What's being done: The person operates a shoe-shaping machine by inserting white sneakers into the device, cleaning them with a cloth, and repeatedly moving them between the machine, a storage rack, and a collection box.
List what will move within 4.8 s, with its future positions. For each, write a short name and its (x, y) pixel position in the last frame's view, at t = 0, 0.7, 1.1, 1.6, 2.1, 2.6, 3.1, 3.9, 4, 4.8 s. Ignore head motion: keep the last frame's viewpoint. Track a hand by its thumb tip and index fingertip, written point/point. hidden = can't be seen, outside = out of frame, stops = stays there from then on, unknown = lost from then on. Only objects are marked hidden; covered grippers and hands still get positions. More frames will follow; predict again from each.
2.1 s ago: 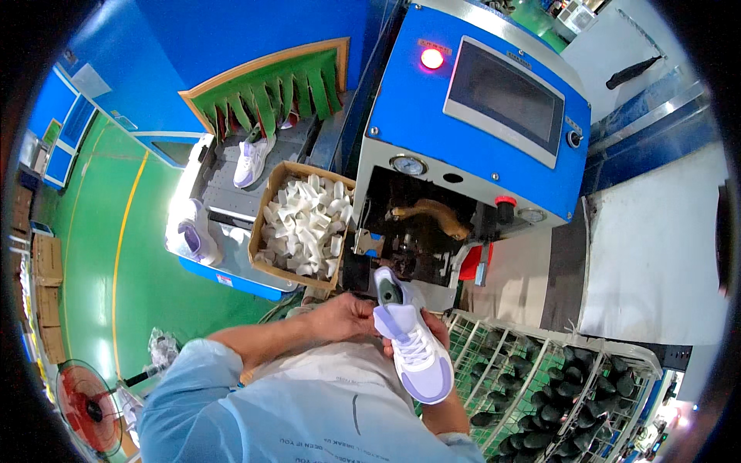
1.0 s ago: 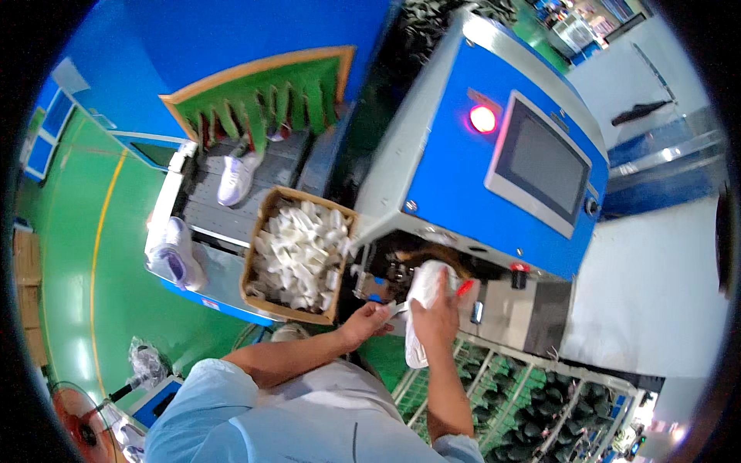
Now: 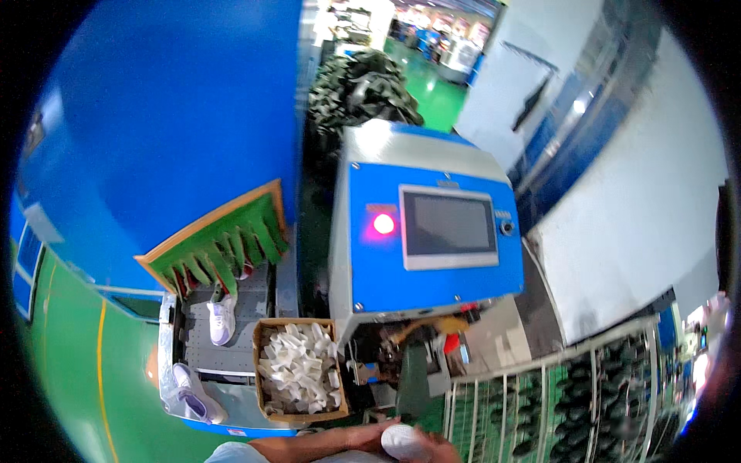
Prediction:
white and lavender sneaker: (404, 443) (380, 438) (390, 453) (261, 405) (207, 405) hidden hidden hidden hidden hidden
white and lavender sneaker: (195, 396) (195, 396) (195, 396) (195, 396) (182, 416) hidden hidden hidden hidden hidden
white and lavender sneaker: (221, 318) (221, 318) (221, 318) (221, 318) (221, 318) (221, 318) (221, 318) (247, 356) (271, 371) (418, 406)
dark green shoe last: (413, 380) (495, 457) (511, 453) hidden hidden hidden hidden hidden hidden hidden
left hand: (401, 416)/(415, 435) (364, 439)/(362, 422) (382, 453)/(369, 445) (242, 436)/(241, 427) (220, 422)/(215, 426) unknown
right hand: (415, 454)/(421, 432) (480, 462)/outside (509, 456)/(515, 460) (470, 433)/(475, 427) (422, 396)/(422, 390) (370, 395)/(369, 384) (382, 388)/(379, 376) (299, 399)/(312, 351) (288, 400)/(309, 344) (419, 408)/(434, 363)

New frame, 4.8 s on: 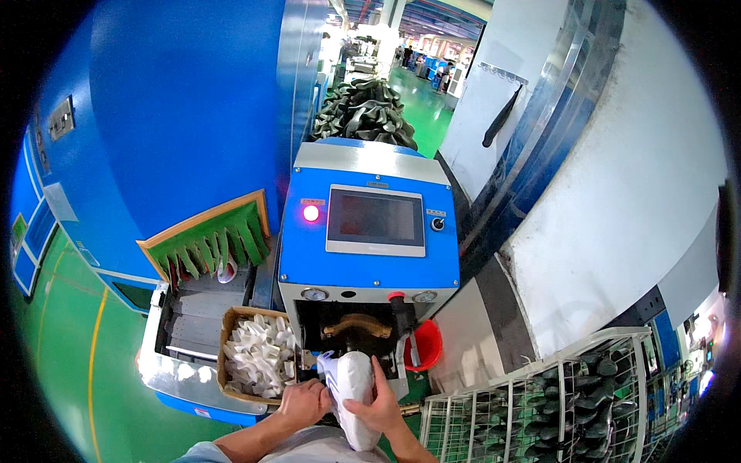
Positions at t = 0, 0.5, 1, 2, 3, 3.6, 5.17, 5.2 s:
white and lavender sneaker: (352, 396) (363, 418) (373, 366) (351, 420) (354, 451) (361, 445) hidden hidden
dark green shoe last: hidden hidden hidden (356, 367) outside hidden hidden hidden
left hand: (327, 392)/(318, 394) (339, 398)/(339, 400) (333, 399)/(319, 400) (334, 392)/(357, 422) (348, 444)/(337, 437) (343, 440)/(336, 432) (187, 291)/(178, 290) (186, 291)/(177, 292)
right hand: (350, 397)/(376, 359) (370, 415)/(371, 386) (362, 366)/(387, 329) (350, 438)/(363, 414) outside outside (322, 319)/(341, 296) (318, 317)/(337, 294)

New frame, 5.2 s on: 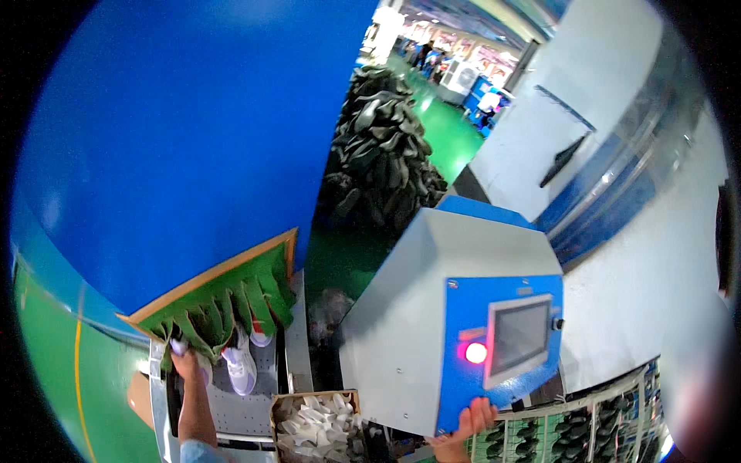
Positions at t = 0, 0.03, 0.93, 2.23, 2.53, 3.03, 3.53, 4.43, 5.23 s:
white and lavender sneaker: (197, 365) (196, 363) outside (447, 430) (450, 429) outside outside outside outside
dark green shoe last: hidden hidden outside hidden hidden (447, 443) outside outside hidden
left hand: (188, 347)/(175, 344) (187, 349)/(175, 347) outside (413, 455)/(405, 456) (352, 456)/(351, 461) outside outside outside outside
right hand: (448, 435)/(466, 409) (443, 433)/(462, 407) (420, 462)/(404, 462) (434, 422)/(449, 394) (438, 423)/(454, 396) outside outside/(452, 462) outside outside

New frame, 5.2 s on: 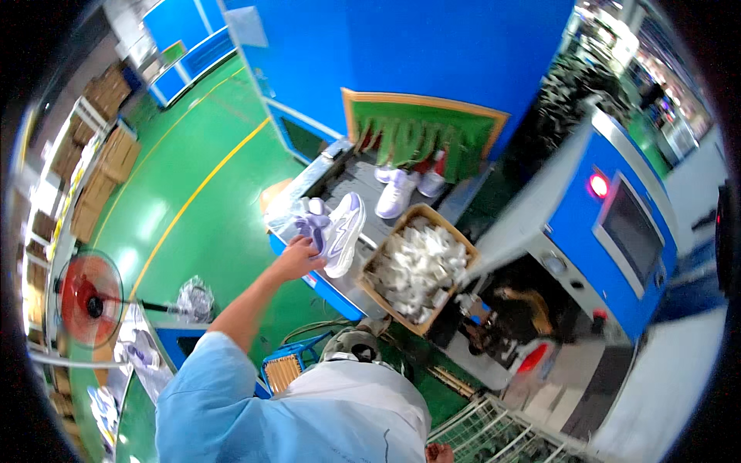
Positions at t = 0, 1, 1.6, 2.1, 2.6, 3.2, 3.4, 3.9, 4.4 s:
white and lavender sneaker: (342, 234) (156, 415) hidden hidden hidden hidden hidden hidden hidden
black smartphone: hidden hidden hidden hidden hidden (407, 354) (372, 358) hidden hidden
left hand: (323, 265)/(316, 258) (173, 395)/(173, 396) (435, 336)/(468, 348) (546, 403)/(581, 414) outside (392, 360)/(393, 357) (376, 349)/(385, 351) (288, 387)/(293, 385) (298, 383)/(301, 377)
right hand: (443, 425)/(452, 420) (422, 354)/(425, 344) (426, 359)/(426, 364) (431, 329)/(463, 339) (414, 332)/(449, 326) (401, 376)/(403, 367) (371, 394)/(386, 364) outside outside

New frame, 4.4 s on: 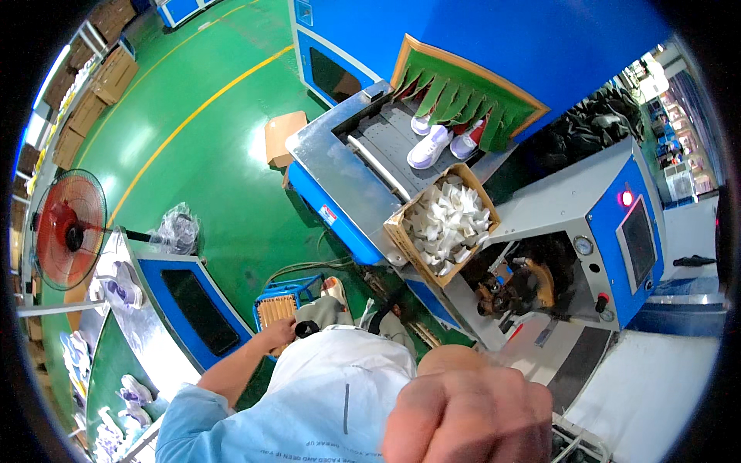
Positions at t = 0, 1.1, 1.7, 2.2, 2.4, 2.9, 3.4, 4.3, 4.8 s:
left hand: (301, 329)/(302, 322) (306, 338)/(309, 335) (407, 284)/(407, 276) (449, 285)/(449, 278) (453, 281)/(453, 273) (460, 291)/(460, 283) (447, 285)/(447, 278) (408, 271)/(409, 266) (328, 283)/(329, 278)
right hand: outside (421, 383)/(421, 374) (420, 366)/(415, 366) (428, 358)/(424, 355) (423, 347)/(422, 348) (414, 336)/(415, 339) (402, 334)/(406, 336) (384, 326)/(390, 326) (398, 336)/(402, 321)

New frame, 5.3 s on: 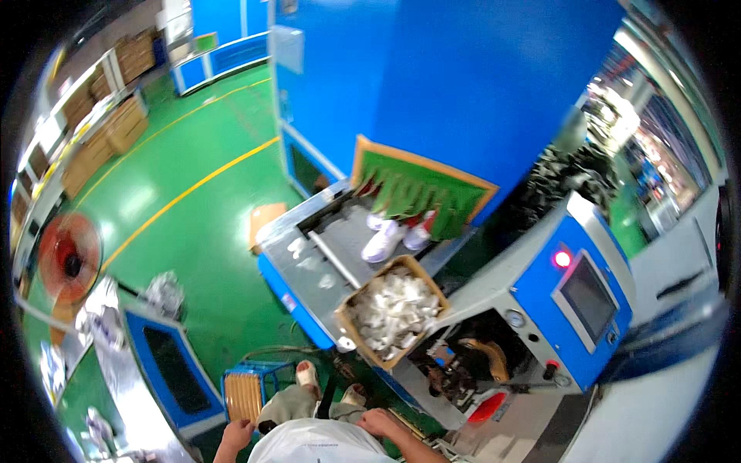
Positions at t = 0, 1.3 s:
left hand: (252, 427)/(249, 426) (292, 422)/(303, 425)
right hand: (357, 425)/(365, 426) (254, 295)/(257, 293)

